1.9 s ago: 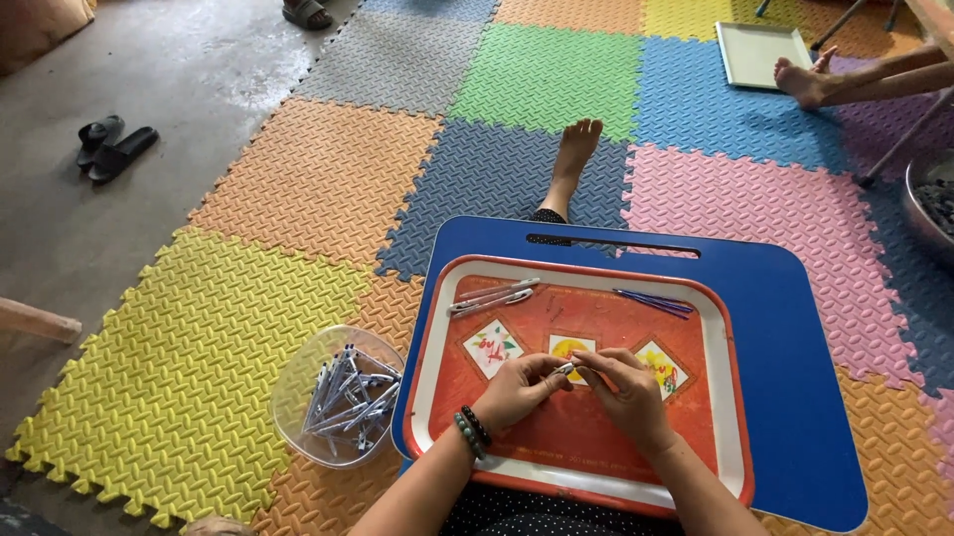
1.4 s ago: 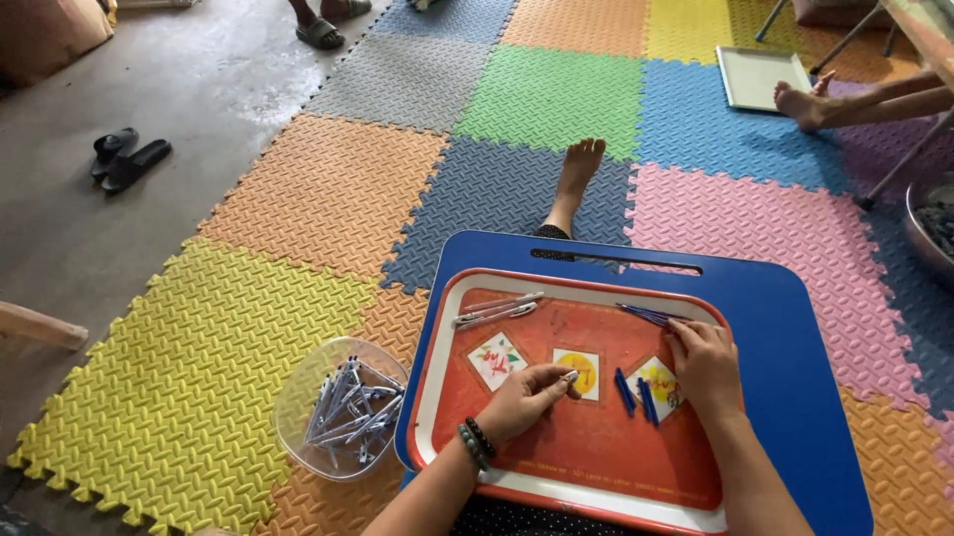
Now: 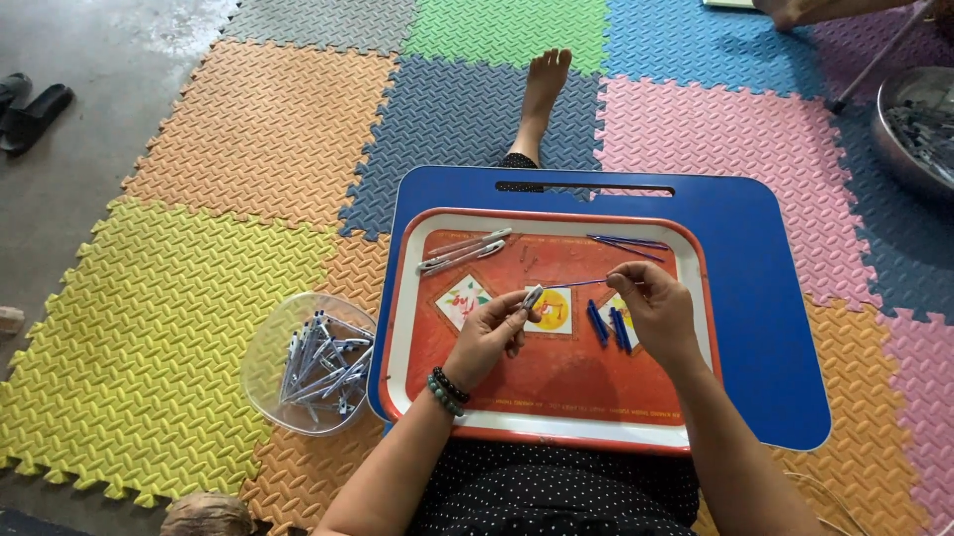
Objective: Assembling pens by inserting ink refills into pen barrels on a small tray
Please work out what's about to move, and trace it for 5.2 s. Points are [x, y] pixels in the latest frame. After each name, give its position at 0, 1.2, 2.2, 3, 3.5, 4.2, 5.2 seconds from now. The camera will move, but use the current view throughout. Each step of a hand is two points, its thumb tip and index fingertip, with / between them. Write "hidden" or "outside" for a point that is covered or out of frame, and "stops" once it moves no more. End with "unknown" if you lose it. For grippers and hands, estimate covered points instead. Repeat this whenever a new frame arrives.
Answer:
white pen barrel: [528, 301] [544, 314] [542, 309] [548, 317] [550, 321] [552, 318] hidden
short blue pen plunger: [598, 322] [574, 300] [574, 297] [581, 299] [582, 306] hidden hidden
left hand: [522, 312]/[531, 295] [536, 326]/[543, 308] [536, 321]/[543, 306] [540, 329]/[548, 317] [540, 332]/[547, 322] [541, 330]/[547, 316] [345, 303]/[332, 285]
right hand: [614, 274]/[611, 277] [581, 308]/[581, 298] [581, 302]/[583, 296] [594, 284]/[590, 289] [594, 297]/[588, 293] [576, 306]/[573, 311] [537, 257]/[535, 252]

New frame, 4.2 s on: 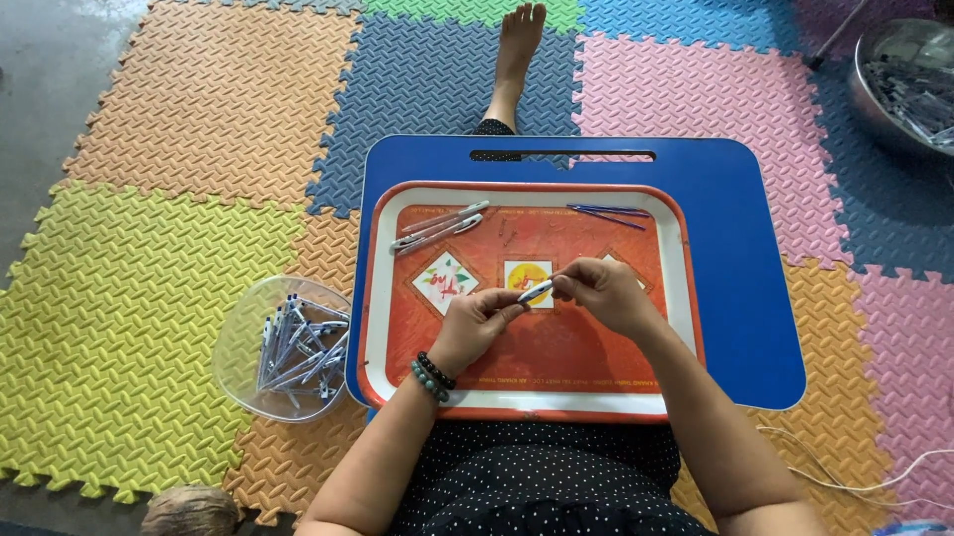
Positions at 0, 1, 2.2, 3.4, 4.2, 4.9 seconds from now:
white pen barrel: [443, 235] [443, 235] [536, 273] [519, 260] [531, 272] [533, 275]
thin blue ink refill: [611, 219] [611, 219] [611, 219] [601, 240] [591, 248] [587, 253]
left hand: [522, 305]/[527, 290] [315, 286]/[299, 268] [512, 288]/[527, 277] [499, 278]/[510, 266] [504, 286]/[522, 274] [506, 288]/[522, 278]
right hand: [557, 279]/[553, 284] [515, 229]/[513, 223] [575, 261]/[576, 254] [630, 239]/[631, 236] [624, 235]/[624, 236] [617, 238]/[618, 238]

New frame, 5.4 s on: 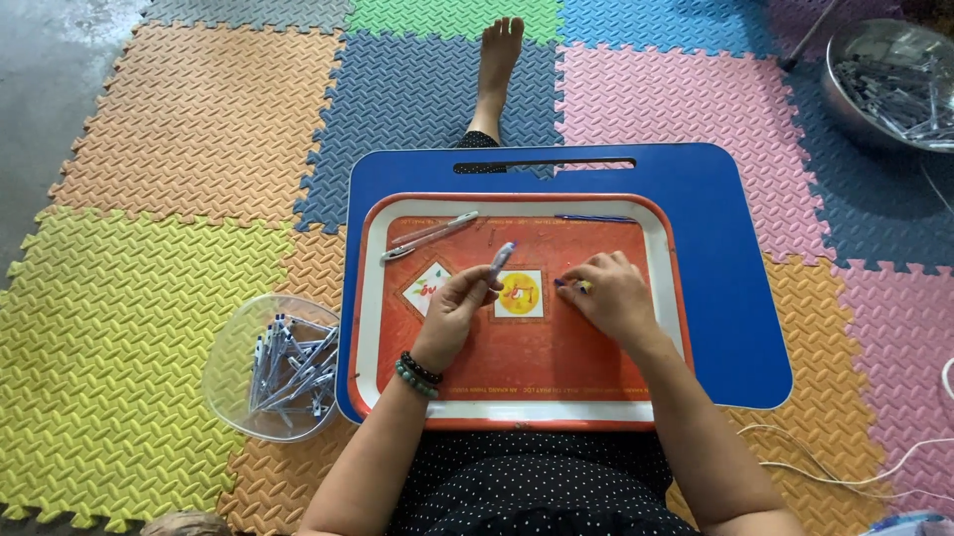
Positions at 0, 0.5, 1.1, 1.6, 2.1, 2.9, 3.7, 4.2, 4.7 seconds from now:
white pen barrel: [498, 262] [520, 278] [522, 283] [526, 285] [527, 286] hidden hidden hidden hidden
white pen barrel: [428, 238] [428, 238] [428, 238] [428, 238] [428, 238] [428, 238] [460, 254] [504, 290] [505, 284]
short blue pen plunger: [563, 283] [558, 263] [563, 264] [555, 274] hidden hidden hidden hidden hidden
left hand: [482, 282]/[495, 270] [497, 294]/[511, 281] [499, 296]/[510, 287] [501, 298]/[511, 288] [501, 298]/[512, 289] [316, 280]/[304, 260] [468, 260]/[468, 245] [514, 295]/[515, 281] [501, 300]/[511, 281]
right hand: [563, 290]/[568, 277] [562, 266]/[559, 260] [572, 263]/[567, 249] [559, 271]/[553, 272] [555, 275]/[550, 277] [499, 232]/[492, 232] [548, 254]/[546, 237] [523, 269]/[529, 261] [554, 263]/[538, 252]

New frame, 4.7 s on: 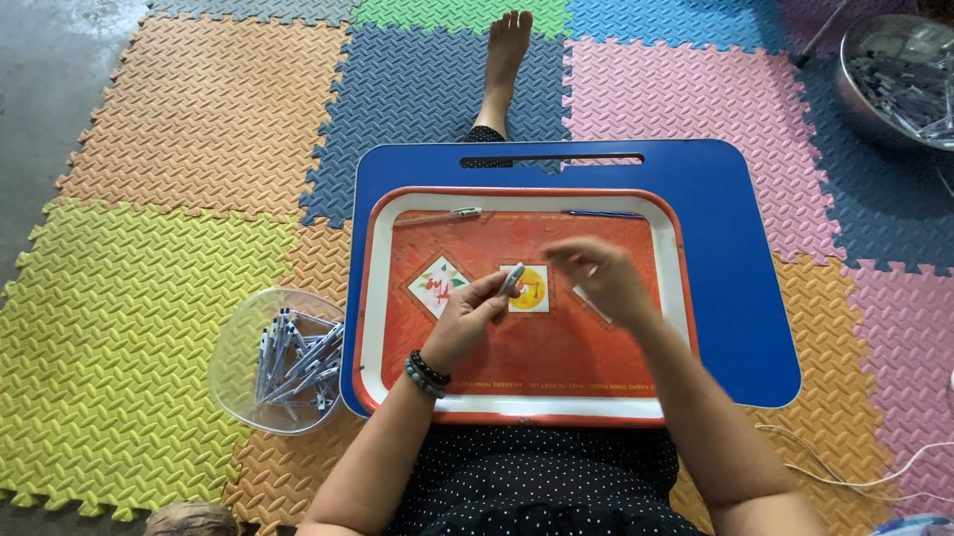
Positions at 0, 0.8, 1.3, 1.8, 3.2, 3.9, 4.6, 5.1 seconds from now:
thin blue ink refill: [602, 214] [583, 230] [554, 258] [562, 261] [554, 267] hidden hidden hidden
short blue pen plunger: [612, 291] [612, 291] [612, 291] [612, 291] [612, 291] [570, 269] [553, 271] hidden
right hand: [559, 260]/[544, 248] [604, 231]/[606, 227] [583, 254]/[580, 247] [577, 255]/[587, 233] [574, 237]/[567, 212] [568, 278]/[572, 240] [568, 264]/[564, 261] [549, 281]/[545, 276]

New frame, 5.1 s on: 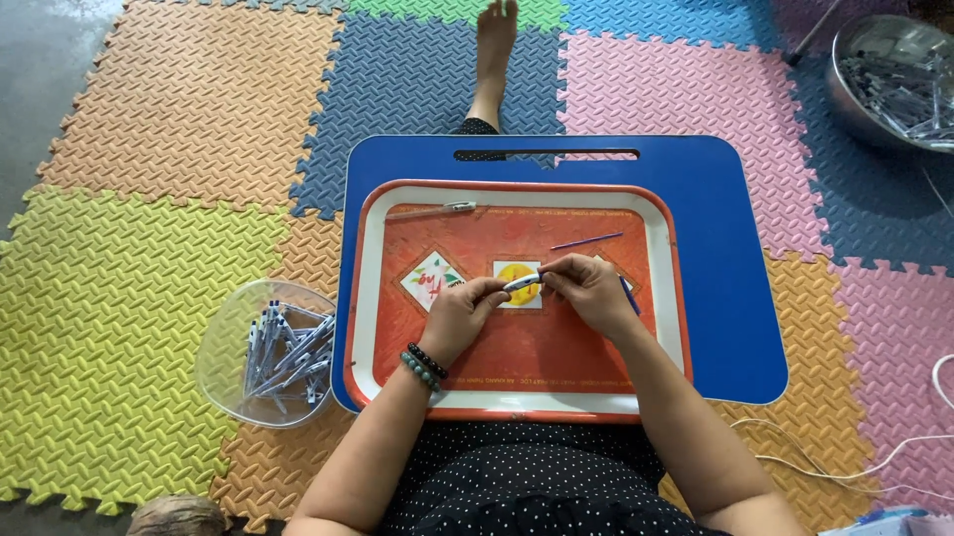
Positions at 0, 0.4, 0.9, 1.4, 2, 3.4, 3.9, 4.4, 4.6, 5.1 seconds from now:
white pen barrel: [519, 283] [519, 286] [518, 284] [199, 322] hidden hidden hidden hidden hidden hidden
white pen barrel: [432, 210] [432, 210] [432, 210] [432, 210] [444, 218] [509, 275] [506, 271] [494, 260] [499, 264] [518, 276]
thin blue ink refill: [586, 241] [586, 241] [586, 241] [586, 241] [586, 241] [586, 241] [561, 256] [555, 250] [540, 259] hidden
left hand: [504, 295]/[509, 284] [505, 295]/[509, 285] [503, 296]/[506, 288] [279, 300]/[259, 281] [426, 233]/[443, 206] [499, 285]/[508, 268] [499, 281]/[504, 263] [492, 270]/[490, 251] [495, 272]/[496, 257] [515, 287]/[521, 267]
right hand: [544, 274]/[540, 269] [541, 280]/[538, 274] [543, 277]/[538, 269] [513, 235]/[516, 231] [533, 258]/[532, 250] [543, 272]/[540, 266] [564, 253]/[561, 245] [570, 248]/[569, 245] [559, 252]/[557, 249] [549, 259]/[541, 247]

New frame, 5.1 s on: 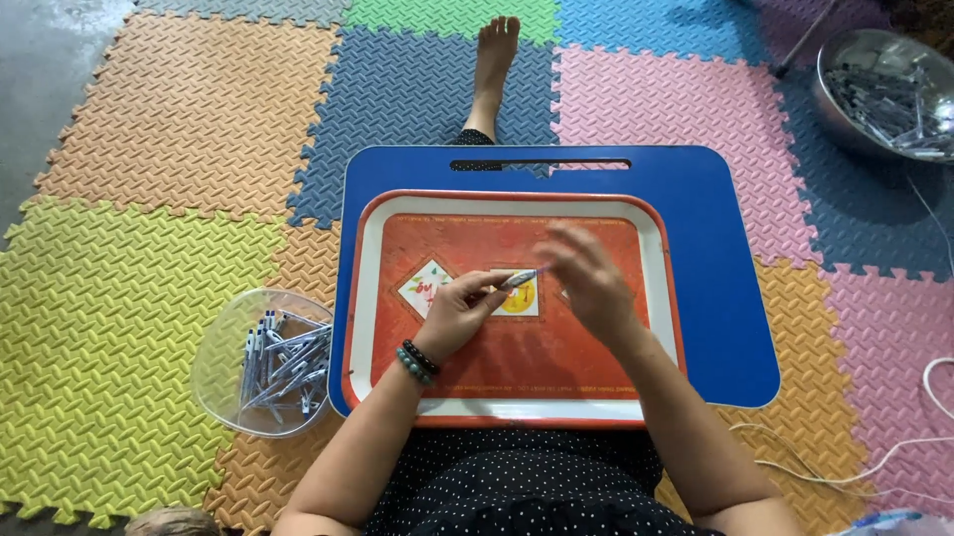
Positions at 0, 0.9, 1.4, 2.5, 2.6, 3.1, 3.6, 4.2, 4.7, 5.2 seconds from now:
white pen barrel: [513, 281] [512, 288] [513, 290] [518, 285] [518, 286] [519, 287] [373, 240] hidden hidden hidden
left hand: [510, 293]/[516, 273] [508, 296]/[511, 282] [507, 296]/[513, 282] [505, 297]/[504, 285] [506, 297]/[505, 284] [504, 296]/[506, 285] [371, 257]/[373, 231] [391, 292]/[350, 267] [387, 302]/[353, 268] [386, 298]/[351, 272]
right hand: [543, 265]/[535, 253] [562, 285]/[561, 278] [547, 281]/[545, 253] [547, 275]/[544, 272] [544, 279]/[543, 276] [546, 278]/[542, 280] [614, 267]/[617, 255] [675, 293]/[676, 304] stops

